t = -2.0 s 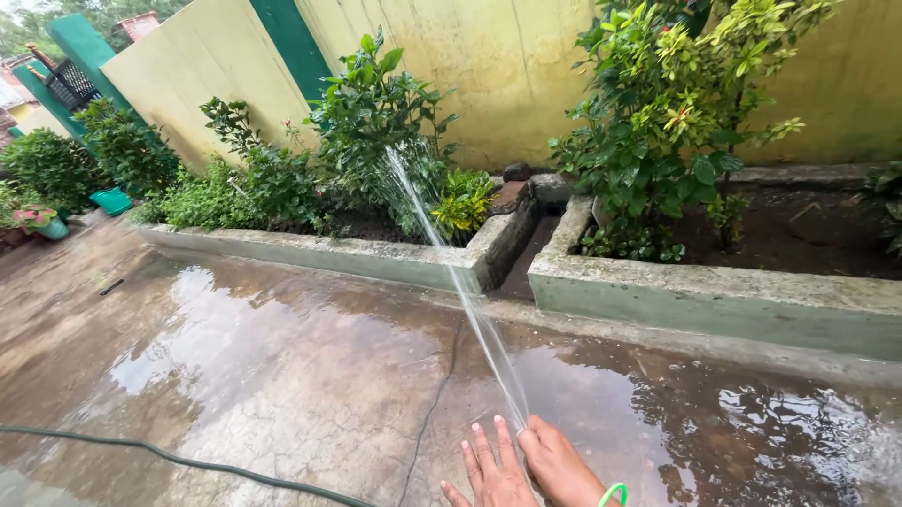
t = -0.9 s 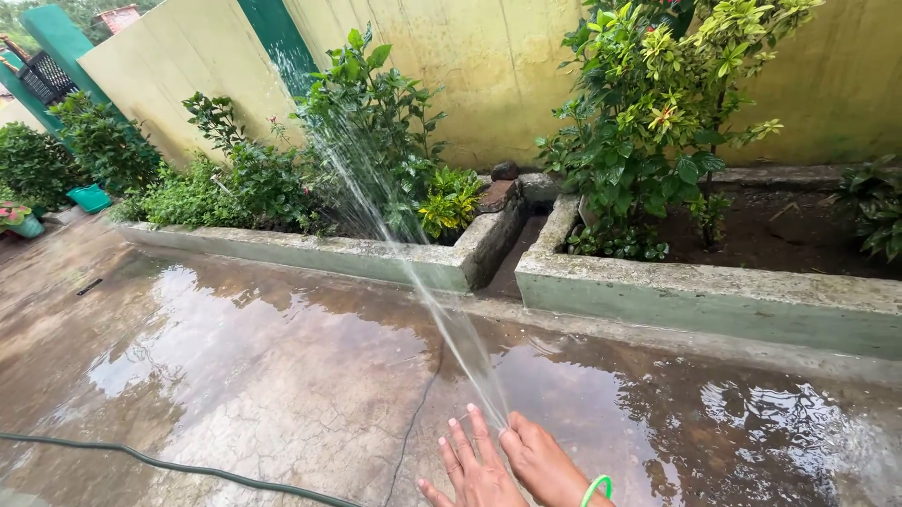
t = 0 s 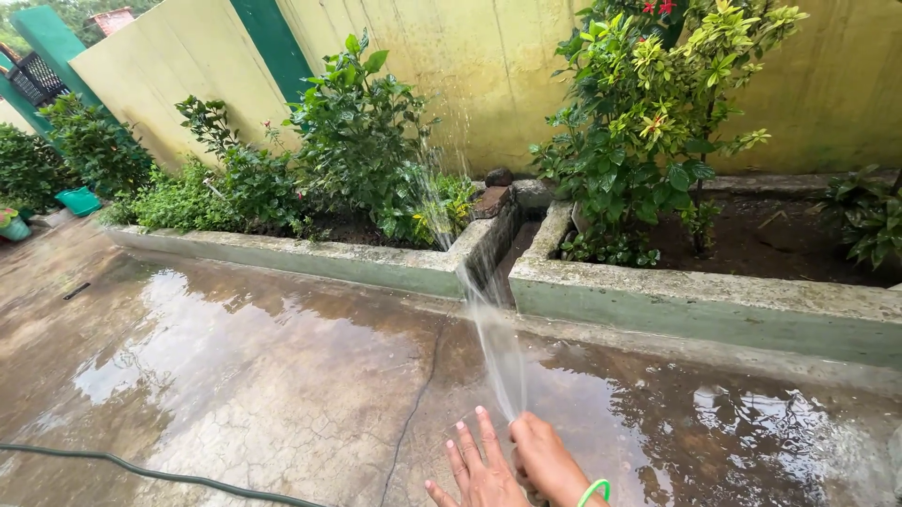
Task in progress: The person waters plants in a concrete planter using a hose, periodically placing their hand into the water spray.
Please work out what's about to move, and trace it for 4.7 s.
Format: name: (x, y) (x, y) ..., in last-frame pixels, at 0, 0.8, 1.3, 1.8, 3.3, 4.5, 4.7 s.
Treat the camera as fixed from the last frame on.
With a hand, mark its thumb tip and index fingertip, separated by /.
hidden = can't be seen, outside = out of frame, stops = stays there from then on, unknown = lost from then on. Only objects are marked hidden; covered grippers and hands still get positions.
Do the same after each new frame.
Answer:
dark green garden hose: (211, 483) (540, 412) outside outside outside outside (438, 503)
left hand: (513, 466)/(475, 409) (490, 432)/(486, 409) (522, 467)/(499, 402) (537, 472)/(491, 408) (568, 455)/(545, 398) (582, 470)/(547, 408) (581, 481)/(547, 409)
right hand: (515, 425)/(513, 442) (547, 392)/(540, 402) (550, 403)/(544, 414) (527, 414)/(521, 425) (597, 400)/(594, 410) (597, 391)/(590, 402) (608, 380)/(605, 390)

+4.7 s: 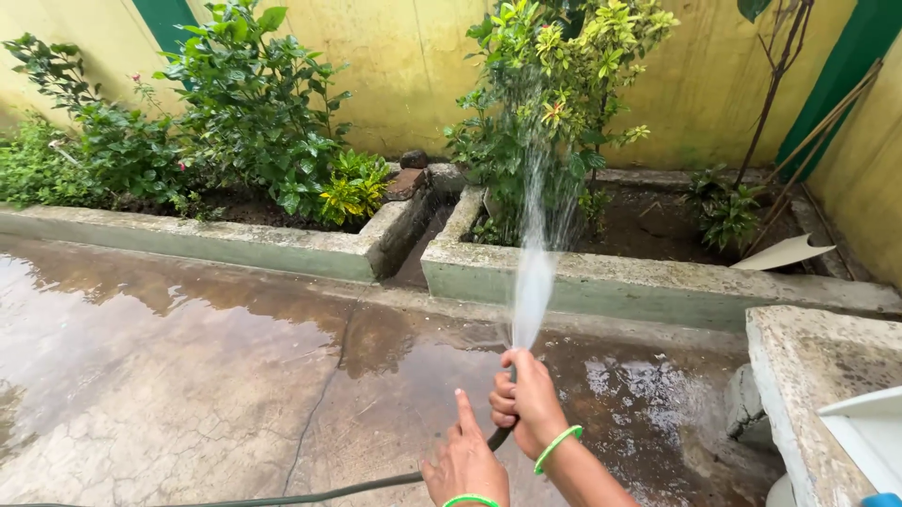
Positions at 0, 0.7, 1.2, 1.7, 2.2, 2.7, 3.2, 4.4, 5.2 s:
dark green garden hose: (338, 493) (511, 418) (518, 452) (526, 463) outside (512, 430) outside outside outside
left hand: (482, 454)/(453, 388) (468, 403)/(466, 375) (466, 431)/(460, 408) (479, 467)/(472, 439) (471, 453)/(451, 388) (438, 426)/(435, 402) (438, 424)/(428, 405) (442, 459)/(421, 397) (439, 441)/(395, 379)
right hand: (507, 357)/(505, 366) (541, 331)/(531, 345) (517, 367)/(527, 395) (536, 372)/(535, 385) (521, 369)/(517, 378) (512, 353)/(508, 364) (474, 370)/(475, 365) (513, 341)/(513, 347) (449, 399)/(451, 413)

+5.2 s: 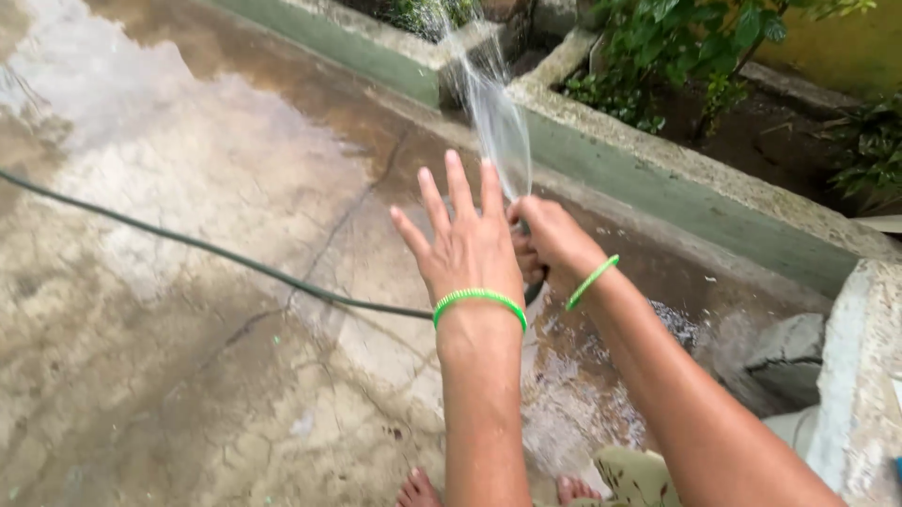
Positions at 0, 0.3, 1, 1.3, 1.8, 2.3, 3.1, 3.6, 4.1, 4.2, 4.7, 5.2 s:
dark green garden hose: (296, 283) (308, 285) (330, 290) (329, 271) (282, 262) (251, 236) (263, 244) (267, 244) (269, 246) (270, 245) (275, 246) (286, 254)
left hand: (503, 237)/(480, 159) (469, 226)/(476, 147) (496, 167)/(489, 86) (505, 160)/(499, 75) (478, 171)/(468, 96) (435, 186)/(422, 113) (495, 192)/(488, 127) (542, 223)/(530, 143) (542, 217)/(547, 147) (545, 219)/(547, 145) (539, 190)/(547, 106) (522, 204)/(542, 129)
right hand: (515, 211)/(511, 225) (581, 184)/(579, 194) (617, 186)/(608, 195) (596, 177)/(583, 188) (506, 213)/(501, 230) (498, 199)/(503, 215) (519, 191)/(514, 210) (558, 178)/(546, 191) (563, 175)/(542, 187) (563, 174)/(541, 186) (570, 167)/(554, 183) (601, 175)/(583, 185)

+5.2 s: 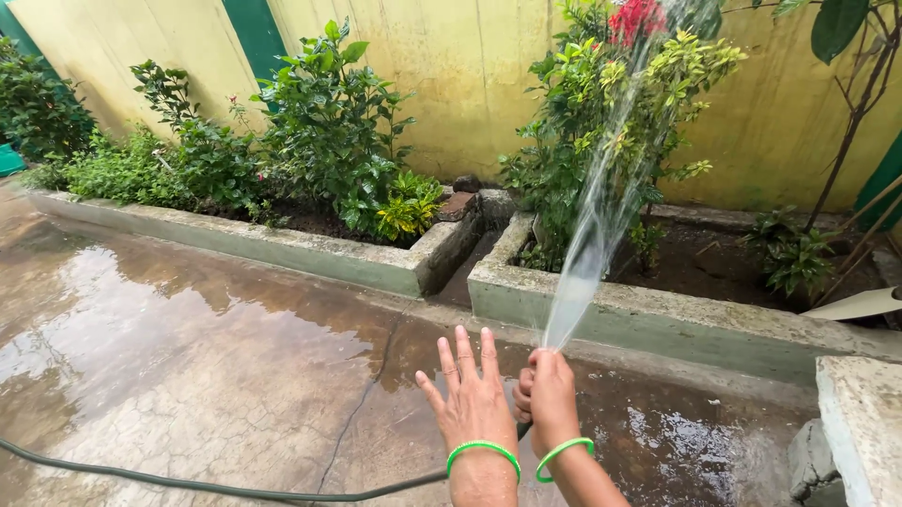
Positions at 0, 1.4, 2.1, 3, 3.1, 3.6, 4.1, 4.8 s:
dark green garden hose: (282, 496) (270, 493) (269, 493) (265, 491) (275, 494) (285, 490) (228, 472) (229, 462)
left hand: (482, 395)/(481, 330) (444, 413)/(426, 356) (447, 420)/(433, 357) (448, 404)/(435, 347) (450, 411)/(436, 347) (448, 413)/(427, 353) (430, 396)/(407, 349) (436, 411)/(418, 351)
right hand: (542, 351)/(531, 363) (476, 383)/(479, 401) (482, 390)/(483, 407) (488, 377)/(490, 392) (487, 376)/(490, 391) (479, 392)/(480, 405) (476, 406)/(480, 421) (488, 403)/(490, 417)

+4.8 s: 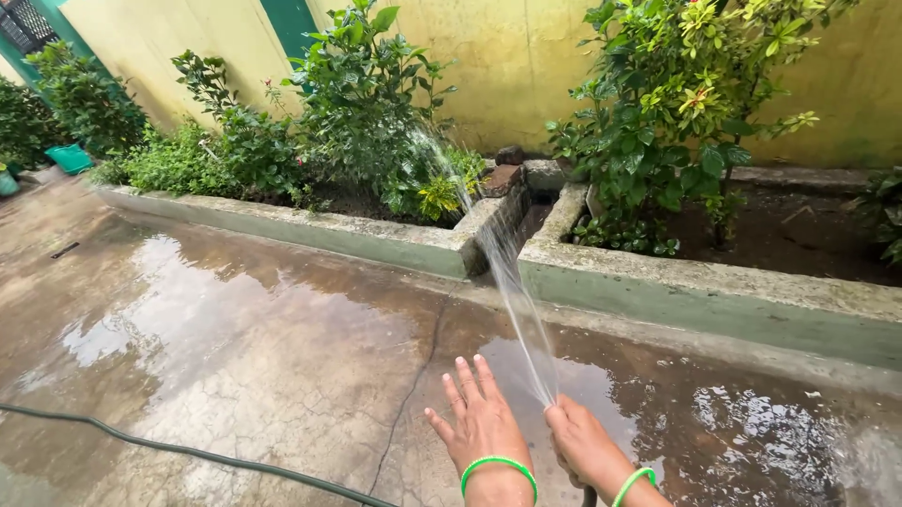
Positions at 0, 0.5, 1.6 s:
dark green garden hose: (282, 473) (298, 487) (601, 492)
left hand: (495, 425)/(472, 357) (500, 450)/(484, 369) (553, 453)/(541, 403)
right hand: (549, 411)/(552, 427) (545, 401)/(546, 420) (624, 407)/(615, 415)

